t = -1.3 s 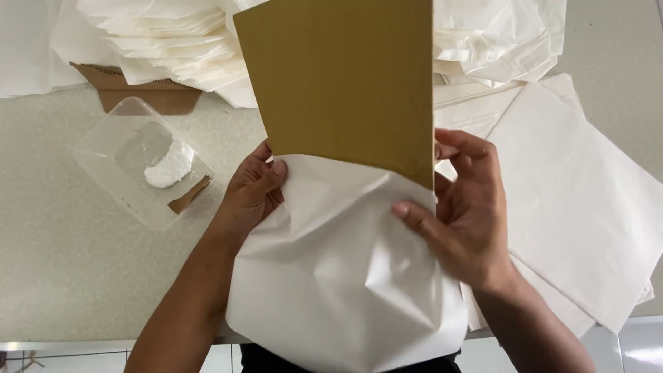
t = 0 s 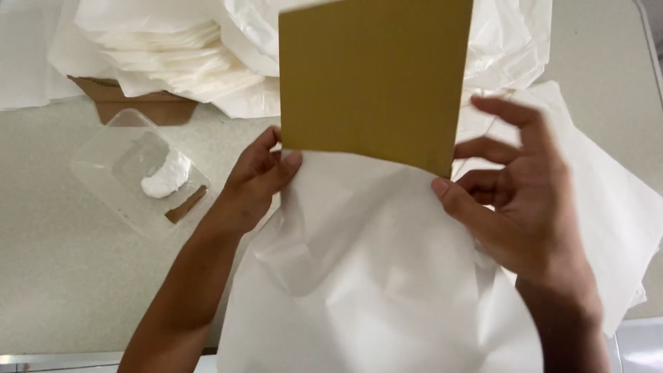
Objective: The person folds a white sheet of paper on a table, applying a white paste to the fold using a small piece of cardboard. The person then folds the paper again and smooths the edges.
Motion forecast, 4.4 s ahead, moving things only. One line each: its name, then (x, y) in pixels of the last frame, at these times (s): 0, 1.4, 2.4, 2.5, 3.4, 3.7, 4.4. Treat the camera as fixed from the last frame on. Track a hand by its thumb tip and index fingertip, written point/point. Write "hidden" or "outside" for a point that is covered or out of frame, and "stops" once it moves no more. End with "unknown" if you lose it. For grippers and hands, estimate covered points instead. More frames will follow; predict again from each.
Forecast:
white paper sheet: (373, 275) (346, 230) (329, 241) (328, 239) (336, 211) stops
large taped cardboard template: (371, 104) (539, 182) stops
small cardboard paste spreader: (186, 204) (186, 204) (186, 204) (186, 204) (186, 204) (186, 204) (147, 196)
left hand: (297, 155)/(298, 150) (378, 175)/(388, 97) (320, 174)/(310, 131) (319, 172)/(309, 168) (365, 209)/(360, 160) (369, 214)/(364, 164) (371, 209)/(365, 164)
right hand: (439, 186)/(473, 108) (448, 130)/(456, 87) (375, 161)/(371, 161) (370, 164)/(370, 163) (323, 184)/(342, 184) (193, 224)/(178, 204) (151, 190)/(144, 201)

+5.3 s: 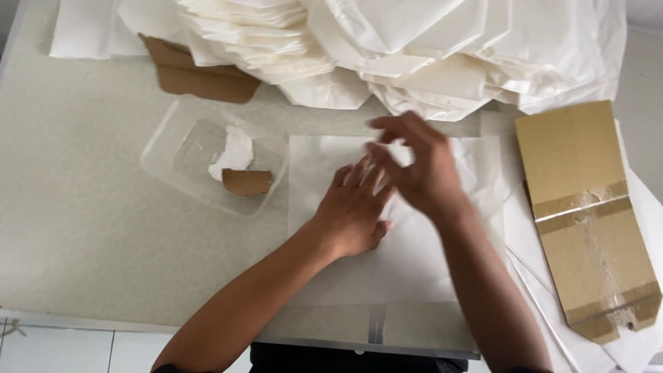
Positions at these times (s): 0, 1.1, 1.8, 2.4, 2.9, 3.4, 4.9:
white paper sheet: (394, 220) (402, 229) (383, 228) (387, 230) (401, 223) (396, 225) (401, 220)
left hand: (385, 224)/(395, 184) (396, 230)/(408, 187) (387, 221)/(398, 179) (382, 210)/(397, 172) (376, 201)/(399, 177) (377, 200)/(393, 176) (405, 269)/(431, 251)
right hand: (369, 148)/(370, 122) (466, 188)/(511, 125) (401, 208)/(393, 173) (409, 180)/(418, 135) (447, 146)/(421, 162) (434, 186)/(423, 151) (454, 139)/(443, 148)

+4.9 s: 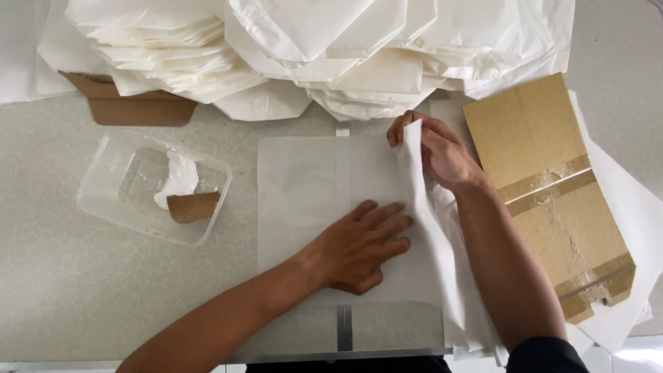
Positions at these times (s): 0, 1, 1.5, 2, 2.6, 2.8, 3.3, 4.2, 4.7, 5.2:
white paper sheet: (363, 220) (368, 211) (353, 218) (343, 230) (337, 232) (331, 231) (336, 234) (332, 232) stops
left hand: (376, 266)/(401, 246) (379, 271)/(413, 235) (389, 226)/(409, 183) (400, 197)/(396, 168) (345, 186)/(350, 163) (339, 187)/(342, 175) (348, 200)/(347, 168) (353, 225)/(350, 166) (343, 221)/(354, 168) (348, 203)/(354, 158)
right hand: (412, 129)/(402, 139) (405, 142)/(404, 136) (422, 128)/(386, 127) (389, 128)/(399, 115) (368, 150)/(366, 139) (362, 166)/(363, 156) (365, 177)/(367, 161) (369, 167)/(365, 144) (332, 252)/(333, 233) (355, 296)/(335, 265)

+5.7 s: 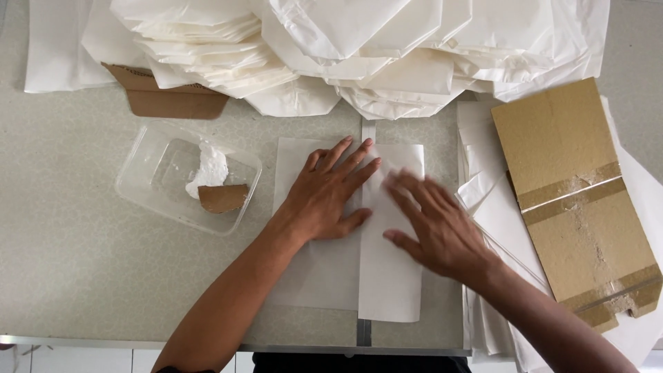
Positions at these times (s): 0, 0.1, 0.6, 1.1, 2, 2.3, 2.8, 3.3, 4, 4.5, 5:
small cardboard paste spreader: (223, 198) (223, 198) (223, 198) (171, 198) (391, 142) (384, 144) (406, 119) (388, 140) (398, 153) (391, 163) (385, 201)
left hand: (367, 213)/(378, 165) (367, 220)/(377, 163) (358, 202)/(373, 162) (370, 222)/(372, 162) (367, 219)/(362, 173) (369, 222)/(363, 177) (370, 222)/(361, 183) (364, 209)/(366, 182) (360, 194)/(370, 184) (352, 177)/(372, 155) (352, 181)/(369, 158)
right hand: (383, 236)/(379, 185) (382, 221)/(396, 164) (220, 224)/(213, 187) (201, 195)/(171, 186) (397, 149)/(378, 157) (397, 154)/(372, 158) (412, 126)/(392, 120) (402, 156)/(375, 154) (409, 172)/(384, 165) (403, 182)/(379, 174) (396, 221)/(378, 218)

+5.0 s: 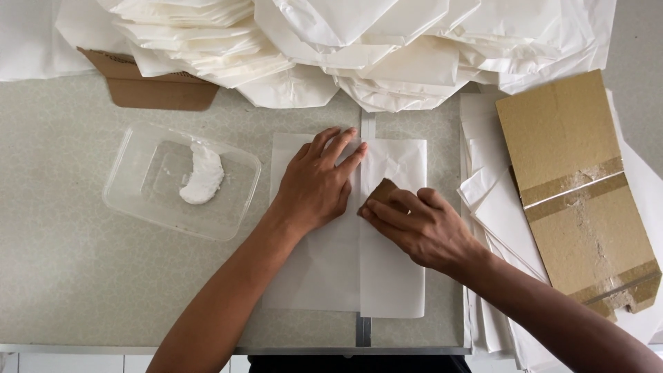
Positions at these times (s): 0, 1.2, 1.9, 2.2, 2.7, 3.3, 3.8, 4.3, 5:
small cardboard paste spreader: (379, 197) (378, 235) (366, 272) (295, 237) (196, 188) (302, 223) (380, 249) (315, 216) (201, 183)
left hand: (345, 176)/(363, 153) (355, 179)/(366, 153) (357, 177)/(369, 150) (364, 178)/(369, 148) (361, 179)/(370, 152) (351, 177)/(361, 151) (356, 177)/(367, 150) (350, 170)/(363, 144) (359, 175)/(369, 147)
right hand: (390, 218)/(371, 215) (384, 253)/(373, 256) (374, 277)/(351, 256) (310, 211)/(286, 200) (195, 183)/(185, 195) (352, 212)/(322, 210) (393, 272)/(378, 275) (321, 229)/(283, 238) (194, 193)/(157, 189)

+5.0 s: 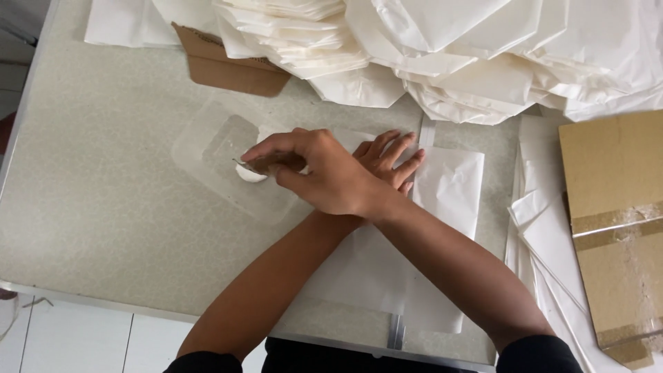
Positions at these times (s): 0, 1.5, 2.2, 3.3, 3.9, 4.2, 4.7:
small cardboard paste spreader: (267, 164) (430, 235) (435, 188) (290, 195) stops
left hand: (407, 180)/(422, 155) (415, 182)/(429, 158) (416, 181)/(429, 159) (417, 186)/(440, 154) (411, 186)/(437, 140) (402, 183)/(412, 107) (397, 187)/(394, 107)
right hand: (273, 171)/(243, 161) (457, 262)/(425, 261) (454, 208)/(432, 213) (463, 147)/(461, 132) (450, 150)/(448, 148) (443, 158)/(447, 154) (448, 159)/(453, 157)

